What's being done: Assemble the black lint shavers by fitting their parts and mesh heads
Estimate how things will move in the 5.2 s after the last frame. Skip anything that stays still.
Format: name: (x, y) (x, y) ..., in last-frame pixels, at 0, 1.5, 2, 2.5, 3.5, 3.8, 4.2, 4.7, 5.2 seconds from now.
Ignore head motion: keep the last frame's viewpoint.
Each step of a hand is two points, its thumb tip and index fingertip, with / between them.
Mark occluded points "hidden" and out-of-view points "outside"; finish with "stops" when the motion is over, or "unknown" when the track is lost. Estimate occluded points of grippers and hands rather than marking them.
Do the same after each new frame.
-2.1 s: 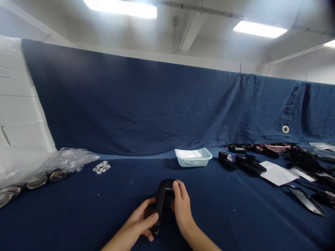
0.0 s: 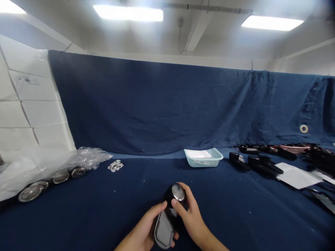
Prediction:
black lint shaver with silver mesh head: (169, 215) (168, 210) (169, 212) (168, 213) (169, 209) (171, 205) stops
left hand: (166, 200)/(173, 214) (164, 201)/(172, 227) (166, 203)/(168, 231) (167, 204)/(167, 229) (167, 201)/(174, 221) (167, 201)/(174, 214) (170, 213)/(172, 202) (170, 214)/(173, 205) (169, 213)/(172, 205)
right hand: (175, 200)/(177, 185) (176, 215)/(174, 179) (175, 224)/(174, 181) (176, 221)/(173, 181) (175, 213)/(174, 182) (177, 209)/(178, 180) (174, 213)/(175, 180) (172, 215)/(174, 182) (172, 211)/(175, 183)

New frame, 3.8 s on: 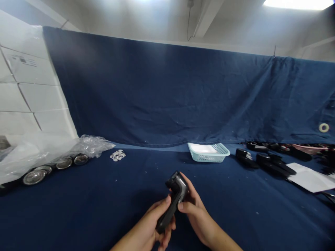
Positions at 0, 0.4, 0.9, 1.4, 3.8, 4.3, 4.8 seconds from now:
left hand: (169, 196)/(176, 209) (172, 209)/(174, 197) (171, 210)/(174, 200) (171, 208)/(174, 199) (176, 213)/(175, 208) (177, 206)/(176, 204) (178, 207)/(177, 204)
right hand: (180, 206)/(180, 175) (177, 211)/(178, 174) (173, 212)/(177, 176) (174, 208)/(178, 178) (205, 203)/(205, 176) (182, 205)/(183, 182) (183, 205)/(182, 194)

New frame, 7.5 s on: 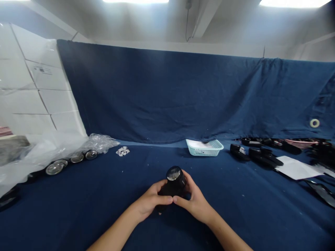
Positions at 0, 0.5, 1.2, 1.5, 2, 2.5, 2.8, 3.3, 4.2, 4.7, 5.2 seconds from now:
left hand: (173, 201)/(177, 184) (172, 192)/(173, 177) (171, 192)/(174, 179) (171, 191)/(174, 181) (171, 191)/(174, 182) (169, 190)/(173, 183) (168, 188)/(172, 183) (169, 188)/(171, 182) (173, 193)/(174, 185) (173, 190)/(174, 186) (171, 188)/(173, 184)
right hand: (175, 199)/(178, 170) (175, 199)/(179, 171) (175, 201)/(180, 174) (175, 201)/(179, 173) (174, 200)/(179, 174) (175, 199)/(179, 175) (176, 199)/(179, 175) (177, 201)/(179, 175) (179, 198)/(181, 175) (180, 193)/(181, 176) (179, 192)/(182, 176)

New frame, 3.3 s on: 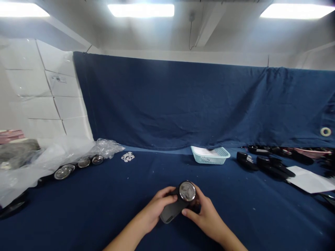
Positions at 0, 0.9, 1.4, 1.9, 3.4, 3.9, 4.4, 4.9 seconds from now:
left hand: (177, 197)/(179, 191) (181, 202)/(182, 194) (181, 200)/(182, 195) (180, 197)/(181, 193) (179, 195)/(181, 191) (178, 193)/(180, 191) (179, 194)/(180, 190) (179, 196)/(181, 190)
right hand: (185, 211)/(187, 183) (188, 208)/(188, 184) (188, 202)/(189, 184) stops

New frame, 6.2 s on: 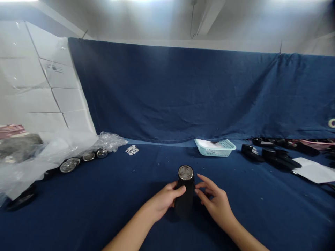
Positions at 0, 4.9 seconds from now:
right hand: (197, 190)/(197, 175) (212, 133)/(215, 131)

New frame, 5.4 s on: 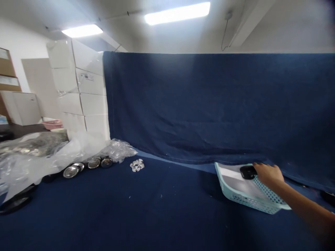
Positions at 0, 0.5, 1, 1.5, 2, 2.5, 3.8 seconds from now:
black lint shaver body without mesh head: (250, 172) (257, 172) (206, 249) outside outside outside outside
right hand: (261, 171)/(254, 168) (270, 171)/(265, 165) outside outside outside/(221, 245) outside/(223, 243) outside/(228, 241)

